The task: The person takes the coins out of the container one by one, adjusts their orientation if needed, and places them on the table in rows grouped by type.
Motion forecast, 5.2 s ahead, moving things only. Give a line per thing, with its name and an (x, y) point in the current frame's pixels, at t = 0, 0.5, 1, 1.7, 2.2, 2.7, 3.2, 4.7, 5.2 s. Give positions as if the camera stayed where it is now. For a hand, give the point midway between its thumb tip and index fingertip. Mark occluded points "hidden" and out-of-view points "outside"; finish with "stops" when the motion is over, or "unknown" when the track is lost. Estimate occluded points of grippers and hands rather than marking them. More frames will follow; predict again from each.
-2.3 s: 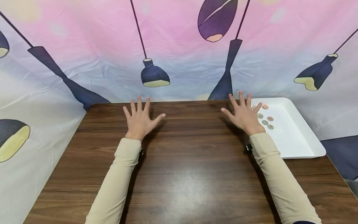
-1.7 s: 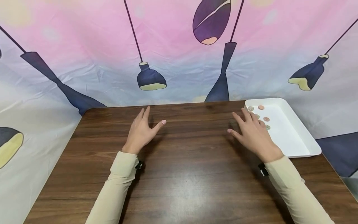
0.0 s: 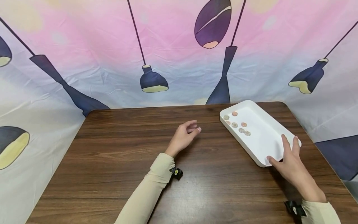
white plastic tray: (259, 133) (239, 139) (223, 138) (202, 126) (190, 121) stops
copper coin: (243, 124) (224, 133) (210, 134) (191, 128) (180, 125) stops
silver coin: (242, 130) (225, 140) (211, 142) (194, 134) (184, 130) stops
silver coin: (226, 118) (206, 131) (191, 136) (174, 135) (164, 134) stops
left hand: (194, 125) (196, 121) (185, 124) (165, 125) (154, 125) (154, 124) (154, 120) (176, 124) (177, 122)
right hand: (273, 146) (259, 148) (257, 142) (230, 132) (218, 124) stops

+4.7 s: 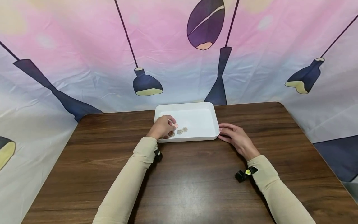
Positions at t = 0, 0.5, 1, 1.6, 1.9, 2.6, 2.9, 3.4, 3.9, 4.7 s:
copper coin: (176, 126) (175, 125) (175, 124) (162, 120) (154, 125) (151, 148) (152, 151) (154, 154) stops
left hand: (171, 127) (173, 125) (172, 123) (157, 120) (150, 126) (146, 149) (149, 151) (149, 154) (151, 146) (171, 129)

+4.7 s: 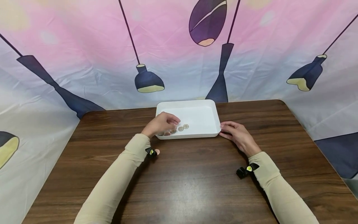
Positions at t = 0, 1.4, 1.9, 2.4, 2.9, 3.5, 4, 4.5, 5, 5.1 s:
silver coin: (181, 129) (181, 125) (179, 125) (180, 126) (182, 127) (181, 127) (181, 124) (173, 124) (165, 134) (164, 137)
left hand: (172, 126) (176, 126) (176, 126) (175, 127) (177, 128) (179, 128) (176, 124) (169, 124) (161, 134) (159, 137)

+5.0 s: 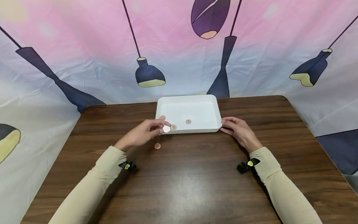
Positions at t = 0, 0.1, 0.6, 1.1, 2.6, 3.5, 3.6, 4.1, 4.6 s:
silver coin: (166, 129) (164, 132) (155, 150) (154, 159) (154, 163) stops
silver coin: hidden hidden (161, 128) (161, 128) (161, 128) (173, 121) (174, 120) (180, 117) (179, 118)
left hand: (161, 129) (159, 132) (150, 150) (149, 159) (150, 144) (163, 124) (165, 122) (171, 114) (175, 117)

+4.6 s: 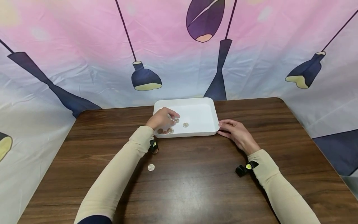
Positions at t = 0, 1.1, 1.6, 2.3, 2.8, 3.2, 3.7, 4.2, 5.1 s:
silver coin: (176, 121) (176, 122) (175, 122) (176, 120) (167, 126) (161, 148) (165, 162) (170, 167) (170, 168)
left hand: (173, 120) (172, 121) (171, 122) (171, 121) (163, 127) (157, 148) (162, 161) (165, 167) (161, 147)

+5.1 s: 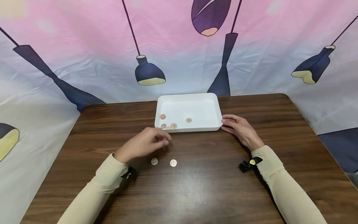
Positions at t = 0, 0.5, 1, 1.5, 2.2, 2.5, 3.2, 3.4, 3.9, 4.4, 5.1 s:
silver coin: (163, 126) (163, 126) (163, 126) (163, 126) (171, 119) (171, 119) (171, 120) (171, 119) (171, 121) (170, 117) (181, 139)
left hand: (165, 142) (161, 119) (163, 127) (161, 125) (167, 117) (166, 118) (166, 122) (166, 121) (168, 121) (168, 119) (178, 140)

